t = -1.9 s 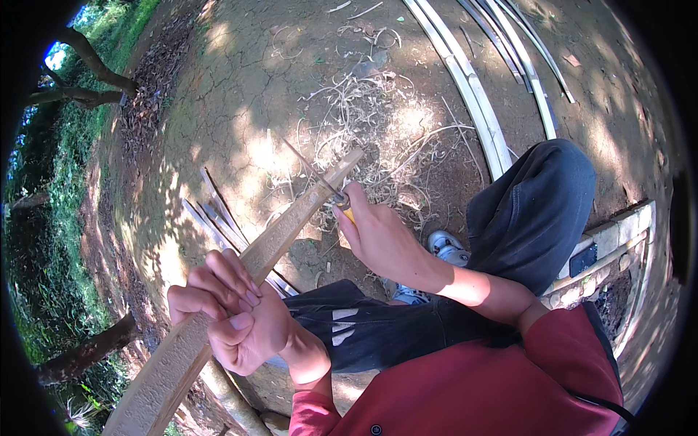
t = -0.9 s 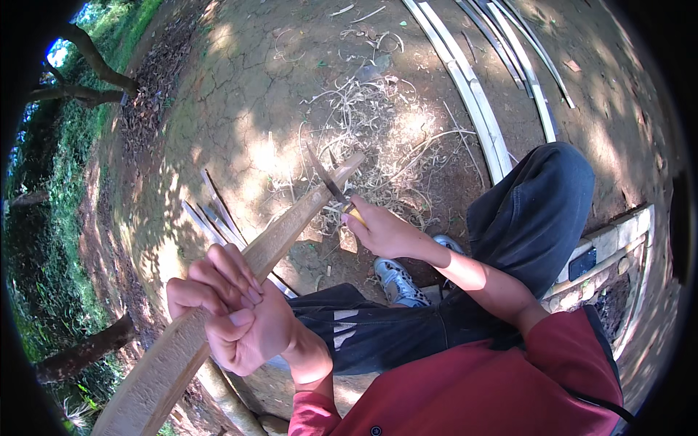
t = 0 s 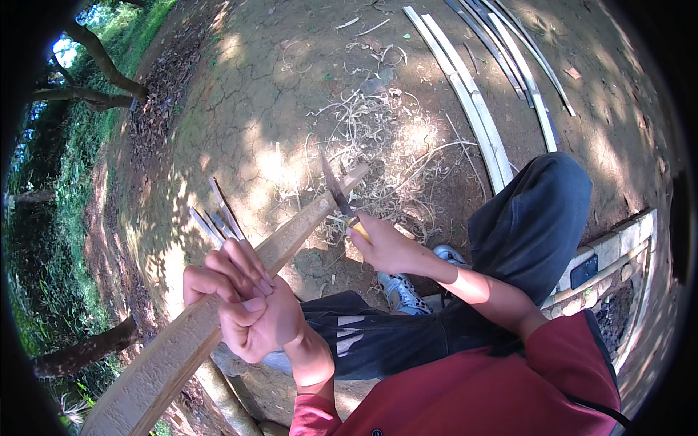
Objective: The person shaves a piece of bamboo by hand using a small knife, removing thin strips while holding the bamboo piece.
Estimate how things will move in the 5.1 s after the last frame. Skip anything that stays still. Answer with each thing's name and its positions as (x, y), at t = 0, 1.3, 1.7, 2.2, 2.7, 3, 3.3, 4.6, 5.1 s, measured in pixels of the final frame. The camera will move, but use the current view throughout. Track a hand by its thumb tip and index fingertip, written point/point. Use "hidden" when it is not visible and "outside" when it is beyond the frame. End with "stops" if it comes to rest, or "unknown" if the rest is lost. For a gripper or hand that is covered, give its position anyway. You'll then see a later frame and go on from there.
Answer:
long flat bamboo strip: (270, 254) (264, 251) (252, 249) (259, 253) (258, 257) (247, 255) (258, 262) (245, 260) (244, 255)
small knife with yellow handle: (344, 205) (325, 215) (339, 198) (350, 199) (329, 214) (342, 198) (329, 220) (326, 218) (331, 205)
left hand: (252, 301)/(229, 302) (241, 294)/(220, 298) (222, 284)/(205, 286) (235, 292)/(214, 295) (232, 299)/(213, 300) (219, 288)/(201, 287) (233, 303)/(212, 301) (218, 301)/(200, 298) (215, 294)/(198, 293)
right hand: (353, 236)/(358, 229) (345, 241)/(351, 227) (350, 218)/(360, 211) (363, 222)/(368, 213) (353, 236)/(355, 224) (356, 215)/(360, 210) (349, 245)/(354, 228) (348, 243)/(355, 230) (347, 231)/(353, 224)

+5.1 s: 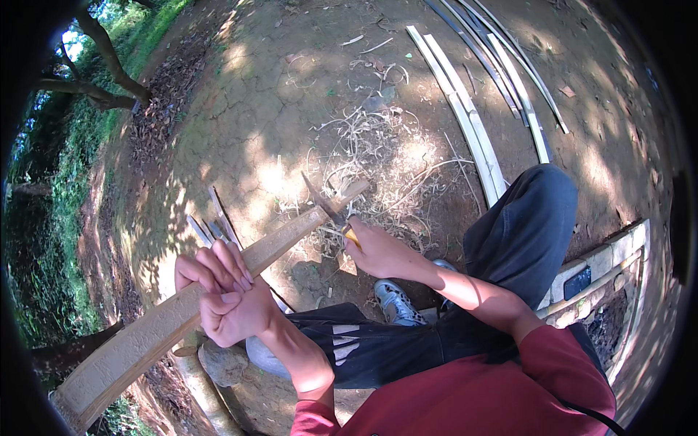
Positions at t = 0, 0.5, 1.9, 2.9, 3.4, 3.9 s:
long flat bamboo strip: (257, 257) (244, 249) (241, 257) (255, 244) (269, 235) (247, 241)
left hand: (226, 294)/(208, 293) (212, 281)/(193, 280) (207, 288)/(194, 287) (217, 281)/(192, 283) (225, 269)/(199, 275) (203, 269)/(179, 269)
right hand: (349, 243)/(356, 236) (358, 227)/(360, 227) (351, 237)/(357, 228) (356, 243)/(362, 234) (365, 242)/(368, 235) (356, 239)/(362, 230)

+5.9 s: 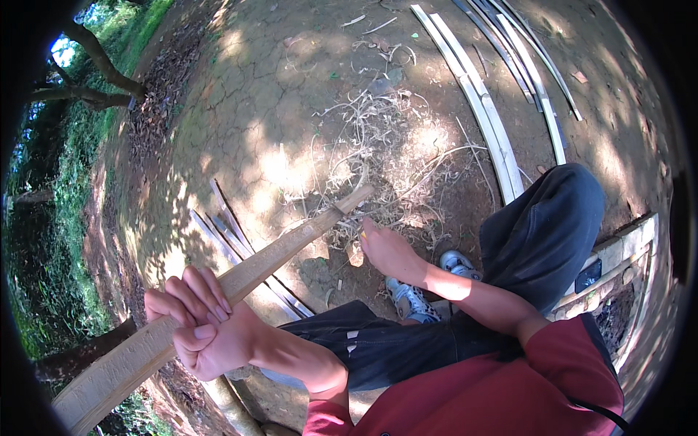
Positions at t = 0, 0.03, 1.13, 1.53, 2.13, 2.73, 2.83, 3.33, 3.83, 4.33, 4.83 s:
long flat bamboo strip: (236, 283) (236, 283) (236, 297) (231, 294) (237, 294) (233, 294) (239, 297) (238, 292) (238, 301) (233, 292) (236, 287)
small knife with yellow handle: (350, 219) (351, 218) (337, 230) (344, 224) (349, 214) (342, 226) (353, 217) (358, 209) (348, 212) (364, 197) (357, 212)
left hand: (198, 323)/(182, 326) (199, 324)/(183, 326) (207, 336)/(191, 334) (201, 331)/(186, 330) (210, 334)/(190, 335) (204, 332)/(185, 333) (206, 336)/(186, 335) (207, 333)/(189, 333) (208, 336)/(193, 339) (202, 330)/(186, 335) (203, 329)/(186, 335)
right hand: (364, 240)/(369, 227) (365, 239)/(370, 226) (360, 248)/(362, 236) (359, 247)/(364, 232) (367, 235)/(369, 223) (361, 244)/(366, 232) (371, 238)/(376, 229) (367, 223)/(372, 214) (361, 226)/(361, 212) (371, 221)/(377, 212) (371, 235)/(374, 225)

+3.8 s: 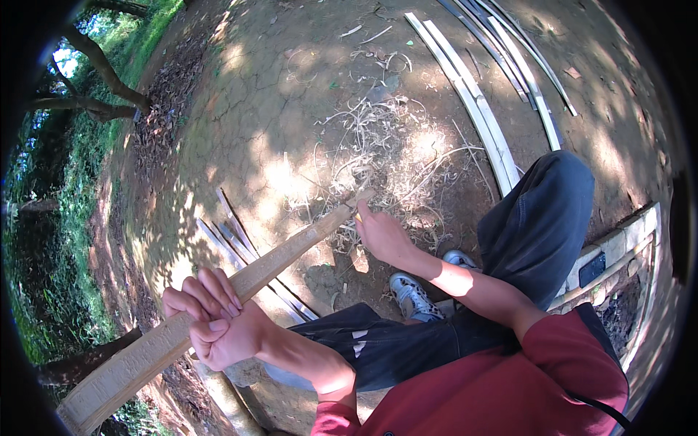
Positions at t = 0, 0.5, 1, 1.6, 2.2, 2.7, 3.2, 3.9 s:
long flat bamboo strip: (245, 283) (241, 274) (244, 269) (244, 266) (241, 270) (235, 272) (233, 271) (204, 198)
small knife with yellow handle: (354, 210) (370, 195) (363, 210) (356, 213) (364, 209) (366, 208) (356, 219) (384, 191)
left hand: (213, 316)/(198, 321) (208, 311)/(192, 316) (209, 308)/(191, 314) (212, 303)/(192, 309) (207, 304)/(191, 310) (198, 297)/(185, 304) (181, 293)/(176, 280) (232, 178)/(247, 193)
right hand: (366, 224)/(367, 210) (377, 218)/(382, 210) (377, 232)/(380, 222) (375, 228)/(377, 220) (374, 221)/(380, 212) (377, 223)/(383, 217) (363, 236)/(369, 229) (389, 214)/(391, 202)

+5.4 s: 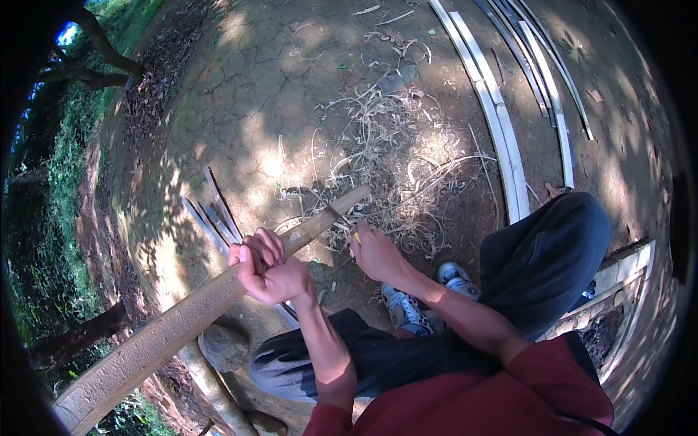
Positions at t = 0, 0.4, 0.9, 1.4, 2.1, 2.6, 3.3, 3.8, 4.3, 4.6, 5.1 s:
long flat bamboo strip: (227, 288) (228, 288) (228, 288) (230, 291) (226, 291) (234, 295) (220, 280) (210, 275) stops
small knife with yellow handle: (346, 220) (347, 220) (343, 218) (338, 228) (361, 209) (355, 212) (416, 193) (408, 231) stops
left hand: (241, 250)/(254, 262) (239, 253)/(253, 266) (237, 253)/(254, 266) (237, 255)/(252, 268) (238, 255)/(252, 270) (252, 252)/(264, 271) (231, 247)/(244, 261) (218, 249)/(235, 265) (220, 249)/(237, 265) stops
right hand: (360, 237)/(368, 231) (354, 237)/(360, 225) (354, 237)/(364, 227) (358, 249)/(363, 236) (365, 232)/(371, 224) (361, 230)/(368, 220) (421, 203)/(437, 187) unknown

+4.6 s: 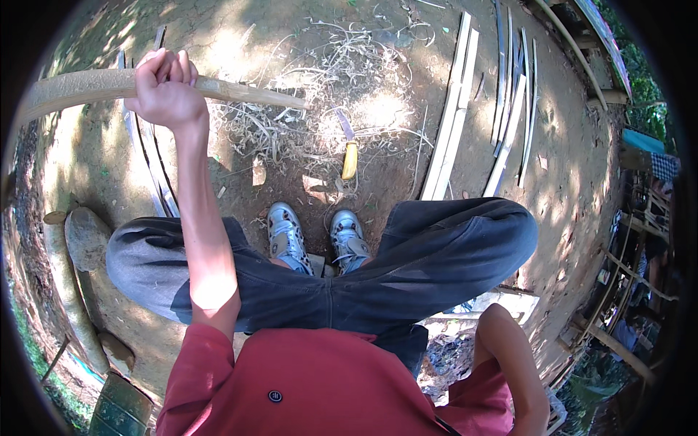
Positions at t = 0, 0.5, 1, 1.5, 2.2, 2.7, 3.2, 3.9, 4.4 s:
long flat bamboo strip: (124, 84) (128, 79) (117, 101) (129, 147) (121, 144) (115, 128) (123, 129) (110, 127) (156, 71)
small knife with yellow handle: (350, 142) (350, 142) (351, 133) (274, 126) (286, 122) (274, 130) (291, 124) (281, 130) (300, 125)
left hand: (156, 53)/(158, 83) (166, 49)/(166, 77) (174, 60)/(173, 87) (171, 99)/(173, 132) (161, 99)/(166, 128) (148, 88)/(153, 109) (165, 85)/(166, 117) (148, 86)/(154, 109) (205, 40)/(209, 60)
right hand: (608, 383)/(635, 349) (404, 109)/(408, 105) (351, 142)/(365, 143) (281, 148)/(291, 143) (288, 143)/(297, 143) (281, 152)/(290, 144) (290, 150)/(299, 146) (288, 156)/(297, 149) (300, 155)/(309, 146)

